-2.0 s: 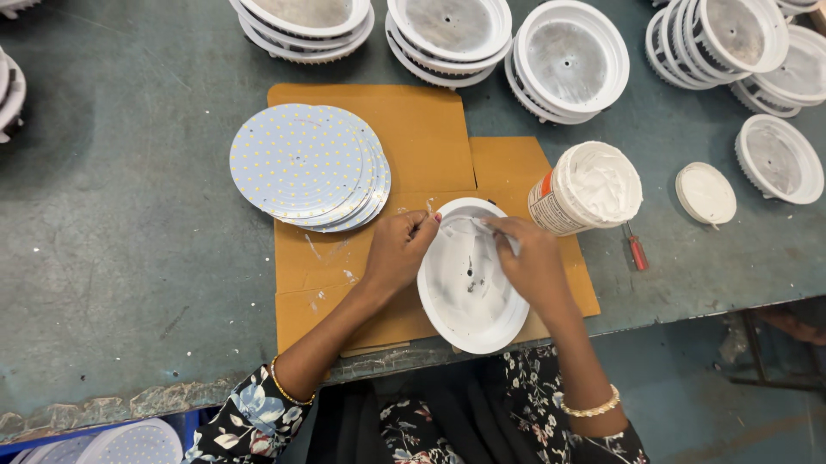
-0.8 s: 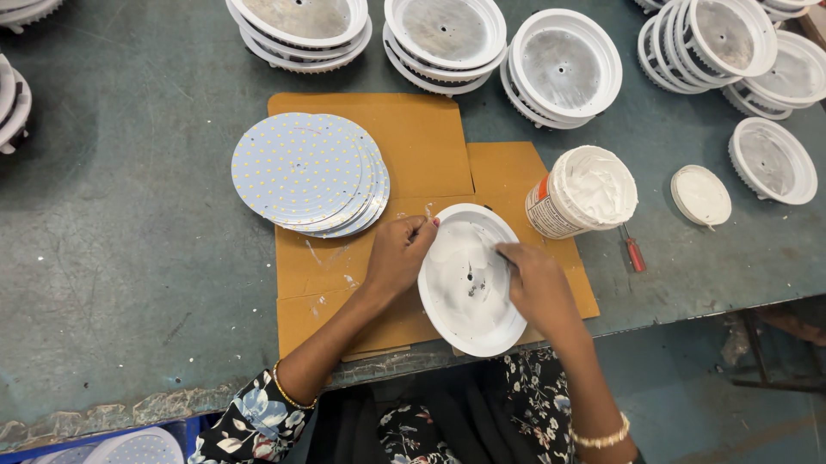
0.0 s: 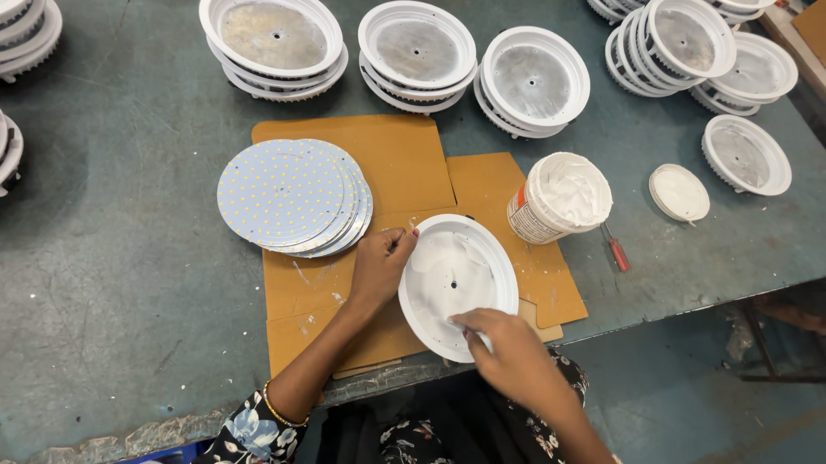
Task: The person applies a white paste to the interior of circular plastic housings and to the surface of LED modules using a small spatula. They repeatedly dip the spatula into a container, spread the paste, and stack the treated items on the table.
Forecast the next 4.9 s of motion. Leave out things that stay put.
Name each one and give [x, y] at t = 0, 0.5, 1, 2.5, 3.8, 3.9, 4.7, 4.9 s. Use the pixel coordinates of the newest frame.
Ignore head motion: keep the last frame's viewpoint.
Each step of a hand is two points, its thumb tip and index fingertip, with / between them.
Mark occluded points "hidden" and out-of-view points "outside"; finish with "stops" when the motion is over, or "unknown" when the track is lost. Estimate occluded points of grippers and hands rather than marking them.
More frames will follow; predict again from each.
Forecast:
small flat metal spatula: [462, 325] [440, 330] [528, 288] [600, 194] [490, 213] [486, 221] [551, 217] [546, 222]
round LED module with metal back: [280, 193] [280, 193] [294, 196] [462, 221] [459, 228] [456, 224] [487, 241] [486, 241]
left hand: [414, 231]/[397, 259] [416, 234]/[397, 261] [373, 196]/[321, 166] [418, 198]/[470, 189] [409, 204]/[462, 191] [407, 204]/[459, 191] [487, 251]/[501, 203] [488, 247]/[501, 203]
right hand: [471, 328]/[456, 312] [464, 340]/[434, 318] [524, 294]/[512, 276] [586, 210]/[589, 179] [493, 249]/[492, 208] [487, 265]/[483, 224] [540, 218]/[531, 219] [534, 226]/[527, 225]

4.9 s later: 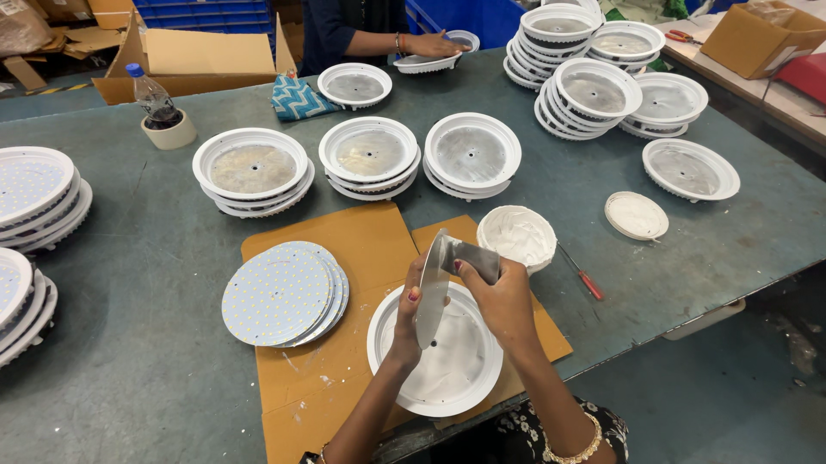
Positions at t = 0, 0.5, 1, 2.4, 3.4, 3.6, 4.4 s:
small flat metal spatula: [471, 259] [441, 318] [482, 291] [459, 278] [426, 292] [428, 324] [462, 279]
round LED module with metal back: [432, 287] [429, 287] [427, 292] [415, 282] [415, 284] [417, 286] [423, 289]
left hand: [415, 290]/[436, 252] [397, 276]/[428, 267] [381, 266]/[425, 258] [402, 289]/[403, 241] [382, 280]/[411, 263] [378, 279]/[410, 266] [377, 271]/[417, 258]
right hand: [459, 264]/[459, 265] [439, 317]/[422, 291] [482, 299]/[460, 279] [451, 287]/[451, 287] [436, 304]/[416, 281] [444, 322]/[421, 300] [473, 295]/[452, 271]

